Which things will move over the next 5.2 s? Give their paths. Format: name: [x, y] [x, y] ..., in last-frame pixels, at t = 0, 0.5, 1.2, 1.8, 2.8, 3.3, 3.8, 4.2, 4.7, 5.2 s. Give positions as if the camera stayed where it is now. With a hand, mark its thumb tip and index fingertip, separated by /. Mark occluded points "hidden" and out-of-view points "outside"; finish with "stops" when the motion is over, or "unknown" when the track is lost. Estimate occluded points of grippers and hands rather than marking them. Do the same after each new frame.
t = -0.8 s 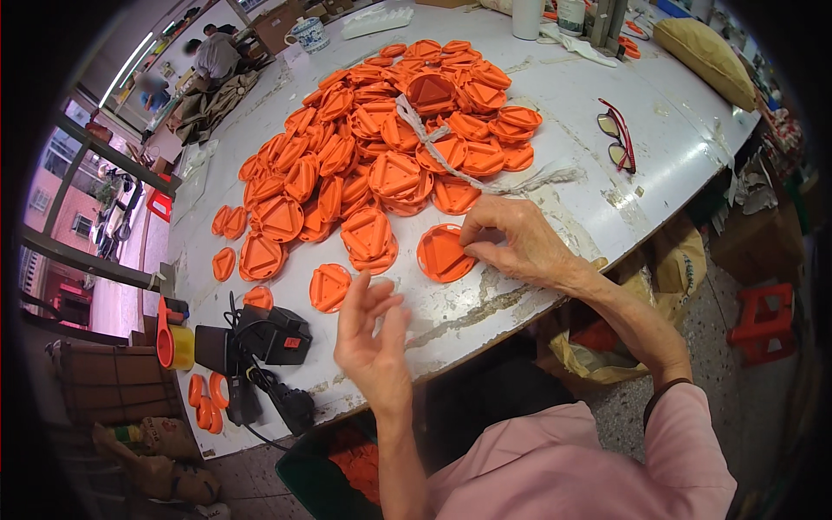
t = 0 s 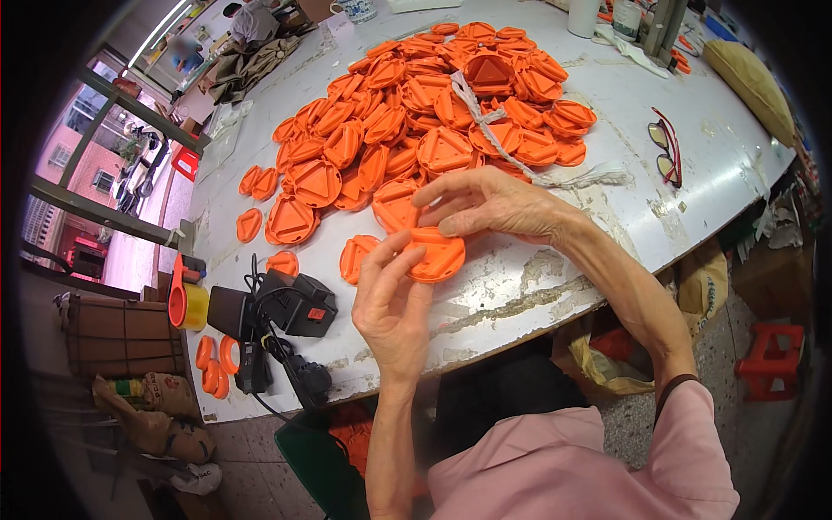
orange plastic disc with triangular ridges: [433, 253] [439, 247] [429, 251] [431, 251] [428, 258] [438, 263] [443, 264] [436, 261] [434, 258] [439, 279]
left hand: [424, 275]/[421, 249] [422, 273]/[401, 238] [424, 277]/[395, 243] [421, 275]/[411, 252] [400, 268]/[396, 248] [407, 271]/[402, 249] [411, 274]/[407, 252] [391, 262]/[402, 248] [397, 264]/[400, 247] [398, 269]/[406, 253]
right hand: [444, 233]/[419, 204] [455, 237]/[435, 218] [460, 240]/[436, 215] [463, 246]/[433, 218] [461, 264]/[428, 233] [456, 250]/[433, 233] [466, 256]/[446, 234] [456, 248]/[440, 231] [459, 249]/[441, 230] [468, 283]/[430, 249]

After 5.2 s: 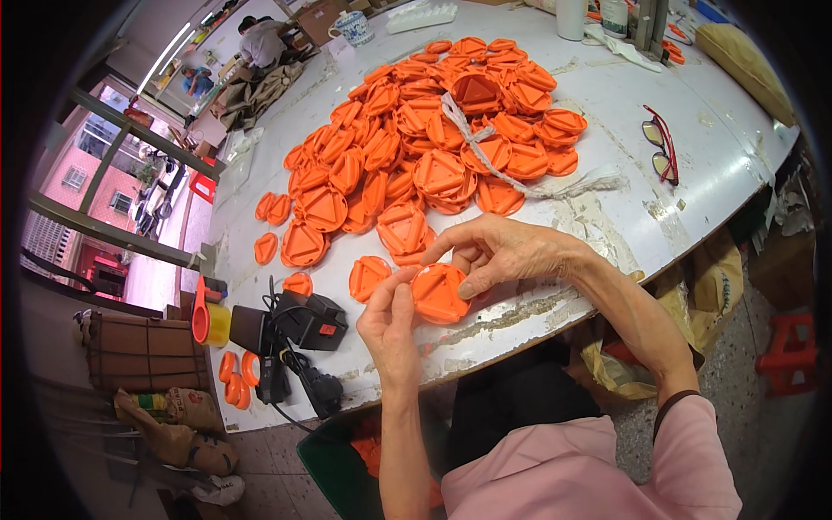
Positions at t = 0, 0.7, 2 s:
left hand: [402, 286]/[411, 271] [399, 283]/[408, 269] [429, 290]/[424, 275]
right hand: [467, 297]/[432, 267] [461, 290]/[437, 271] [630, 336]/[620, 331]

